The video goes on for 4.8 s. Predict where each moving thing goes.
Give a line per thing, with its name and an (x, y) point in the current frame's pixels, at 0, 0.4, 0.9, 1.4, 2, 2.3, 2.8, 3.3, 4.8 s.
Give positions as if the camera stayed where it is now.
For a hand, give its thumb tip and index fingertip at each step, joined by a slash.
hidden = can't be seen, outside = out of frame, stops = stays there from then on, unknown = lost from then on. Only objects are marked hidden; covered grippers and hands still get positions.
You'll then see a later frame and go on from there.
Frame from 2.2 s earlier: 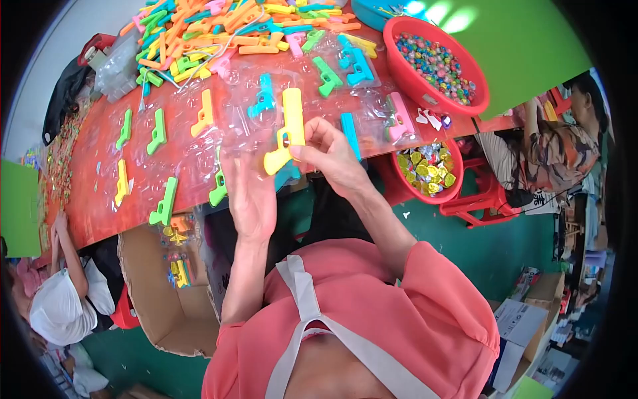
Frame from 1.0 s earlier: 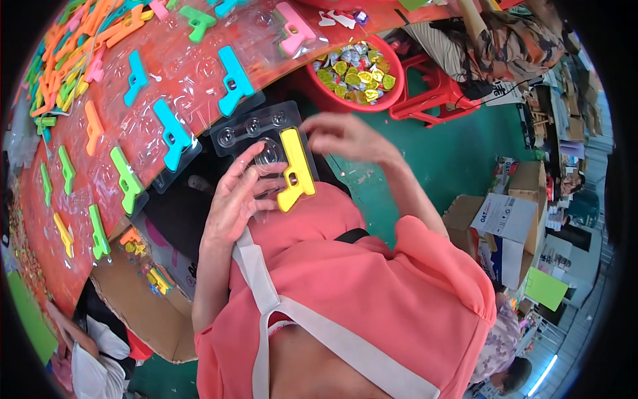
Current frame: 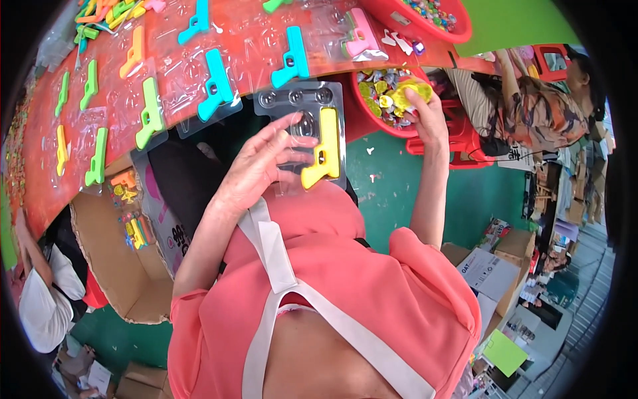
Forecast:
yellow toy gun in clear blister tray: (318, 150) (292, 157) (224, 170) (206, 164) (183, 157) (180, 158) (177, 158) (175, 156) (242, 130)
yellow-lidded candy cup: hidden (265, 133) (195, 167) (173, 165) (149, 163) (147, 163) (143, 163) (140, 160) (207, 115)
yellow-lidded candy cup: hidden (288, 125) (197, 66) (197, 72) stops
yellow-lidded candy cup: hidden hidden (212, 38) (190, 7) (190, 7) (190, 7) (190, 7) (184, 9) hidden
yellow-lidded candy cup: hidden hidden hidden hidden (131, 26) (129, 33) (126, 45) stops
left hand: (285, 129)/(301, 119) (242, 143)/(260, 122) (175, 182)/(188, 158) unknown
right hand: (406, 92)/(404, 82) (291, 129)/(284, 108) (200, 58)/(213, 44) outside (117, 24)/(130, 21) (120, 21)/(132, 21) outside (190, 24)/(191, 14) (235, 126)/(215, 98)

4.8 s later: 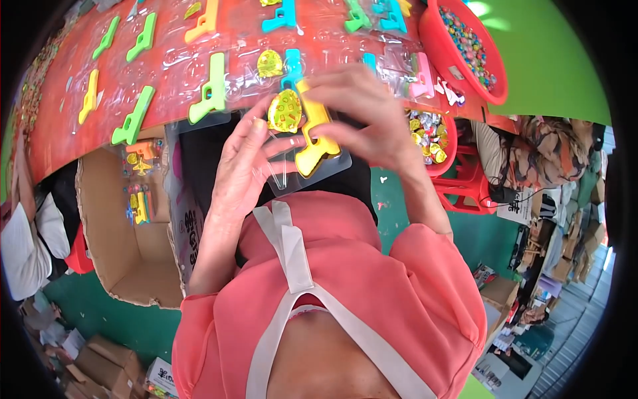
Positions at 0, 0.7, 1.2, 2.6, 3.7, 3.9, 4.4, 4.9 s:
yellow toy gun in clear blister tray: (310, 135) (266, 153) (252, 131) (248, 11) stops
blue toy gun in clear blister tray: (394, 18) (394, 18) (394, 18) (386, 19) (349, 171) (350, 170) (362, 166) (355, 152)
yellow-lidded candy cup: (285, 111) (234, 142) (220, 116) outside stops
yellow-lidded candy cup: hidden hidden hidden hidden hidden hidden (412, 119) (336, 120)
left hand: (258, 119)/(276, 100) (208, 153)/(225, 132) (185, 128)/(207, 112) (314, 22)/(309, 14) (315, 142)/(321, 123) (316, 143)/(324, 126) (328, 136)/(336, 118) (307, 114)/(326, 102)
right hand: (318, 131)/(313, 99) (408, 13)/outside (452, 45)/(453, 37) (400, 18)/(402, 13) (417, 142)/(422, 140) (434, 142)/(437, 142) (387, 113)/(399, 94) (356, 137)/(361, 111)

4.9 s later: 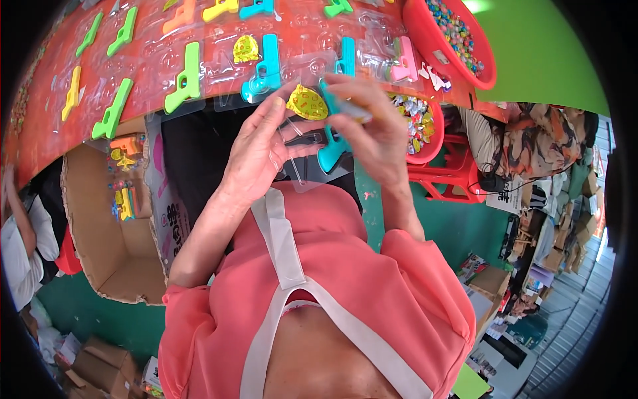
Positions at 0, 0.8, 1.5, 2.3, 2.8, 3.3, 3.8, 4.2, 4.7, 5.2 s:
blue toy gun in clear blister tray: (329, 135) (301, 139) (308, 151) (312, 105) (261, 36) (266, 34) stops
yellow-lidded candy cup: (307, 102) (274, 121) (279, 128) (286, 80) (239, 26) stops
yellow-lidded candy cup: hidden (343, 37) (326, 42) stops
left hand: (278, 98)/(300, 86) (252, 124)/(265, 104) (255, 114)/(279, 104) (261, 74)/(278, 65) (217, 23)/(215, 24) (194, 23)/(189, 20) (362, 167)/(369, 158) (384, 130)/(382, 136) (395, 113)/(403, 127) (385, 111)/(389, 126)
right hand: (330, 119)/(333, 90) (344, 28)/(347, 27) (287, 132)/(273, 112) (343, 71)/(348, 54) (391, 133)/(401, 122) (399, 124)/(407, 119) (385, 111)/(406, 109) (400, 122)/(404, 122) (398, 135)/(410, 129) (388, 127)/(393, 126)

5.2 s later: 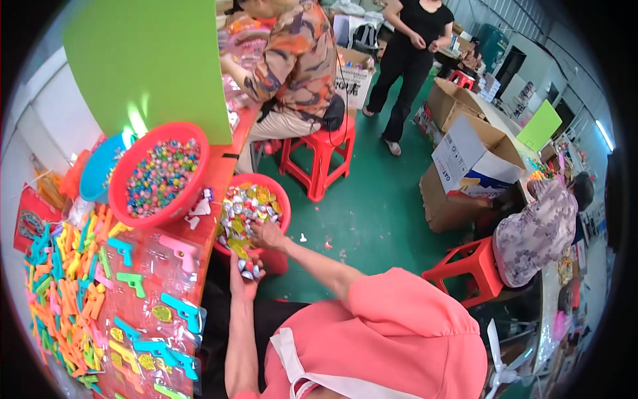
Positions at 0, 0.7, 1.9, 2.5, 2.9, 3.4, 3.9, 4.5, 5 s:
yellow-lidded candy cup: hidden (246, 263) (246, 261) (236, 269) (220, 277) (242, 302) (184, 261) (163, 258) (165, 260)
yellow-lidded candy cup: hidden hidden hidden hidden hidden (258, 342) (236, 353) (201, 350) (208, 354)
left hand: (230, 252)/(246, 247) (235, 265)/(254, 260) (234, 269)/(260, 257) (223, 279)/(248, 264) (208, 290)/(232, 273) (226, 316)/(255, 311) (205, 334)/(212, 316) (166, 340)/(174, 319) (172, 346)/(180, 324)
right hand: (253, 235)/(253, 228) (251, 244)/(251, 237) (254, 285)/(251, 281) (247, 281)/(254, 280) (269, 290)/(272, 293) (242, 306)/(226, 303) (179, 262)/(176, 256) (159, 260)/(157, 255) (188, 330)/(179, 325)

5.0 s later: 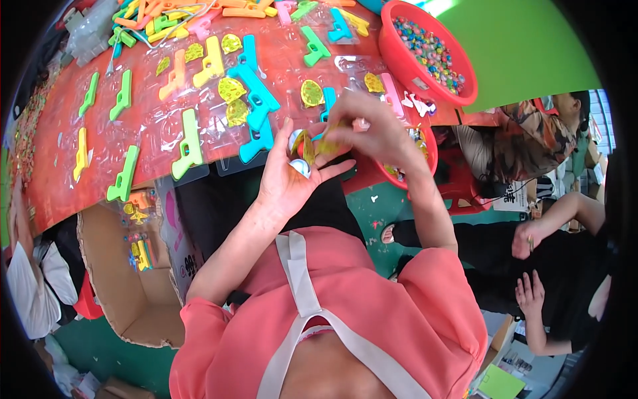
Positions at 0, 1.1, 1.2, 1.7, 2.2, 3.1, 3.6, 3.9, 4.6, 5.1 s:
yellow-lidded candy cup: (327, 147) (294, 36) stops
yellow-lidded candy cup: hidden (309, 156) (311, 150) (308, 92) (332, 4) (323, 14) stops
yellow-lidded candy cup: hidden (311, 174) (311, 162) (308, 116) (305, 139) (174, 113) (166, 130) (166, 130) (166, 130) (176, 128)
yellow-lidded candy cup: (300, 168) (302, 189) (303, 181) (292, 160) (280, 185) (177, 227) (174, 217) (159, 208) (118, 152) (118, 152)
left hand: (287, 119)/(324, 122) (289, 127)/(323, 155) (282, 121)/(324, 145) (296, 110)/(306, 102) (292, 139)/(300, 127) (146, 196)/(162, 188) (138, 191)/(156, 180) (122, 200)/(144, 177) (124, 218)/(130, 215) (173, 175)/(173, 175)
right hand: (332, 136)/(336, 123) (304, 168)/(296, 137) (309, 154)/(303, 133) (318, 93)/(311, 87) (330, 1)/outside (168, 109)/(163, 108) (168, 134)/(151, 123) (153, 197)/(136, 184) (125, 123)/(118, 119) (185, 126)/(173, 119)

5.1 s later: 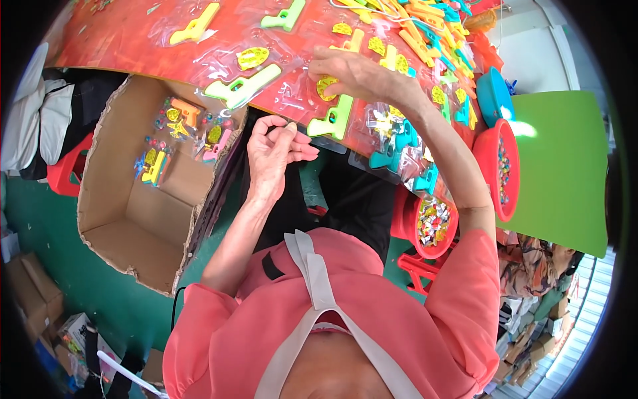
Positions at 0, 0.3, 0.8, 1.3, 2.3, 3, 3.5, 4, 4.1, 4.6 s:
handful of yellow-lidded candy cups: hidden hidden hidden hidden (430, 227) (478, 162) (351, 59) (284, 63) (282, 64) (216, 68)
yellow-lidded candy cup: hidden hidden hidden hidden hidden hidden hidden (361, 50) (364, 49) outside
left hand: (291, 124)/(287, 123) (291, 124)/(286, 123) (292, 122)/(286, 122) (268, 118)/(271, 118) (380, 210)/(378, 209) (475, 145)/(477, 140) (337, 39)/(356, 42) (263, 41)/(286, 33) (263, 37)/(283, 34) (201, 43)/(222, 37)
right hand: (329, 93)/(323, 78) (330, 96)/(329, 80) (335, 75)/(334, 61) (463, 137)/(462, 125) (429, 222)/(436, 215) (451, 182)/(473, 162) (365, 55)/(366, 42) (369, 48)/(375, 30) (366, 59)/(372, 41) outside

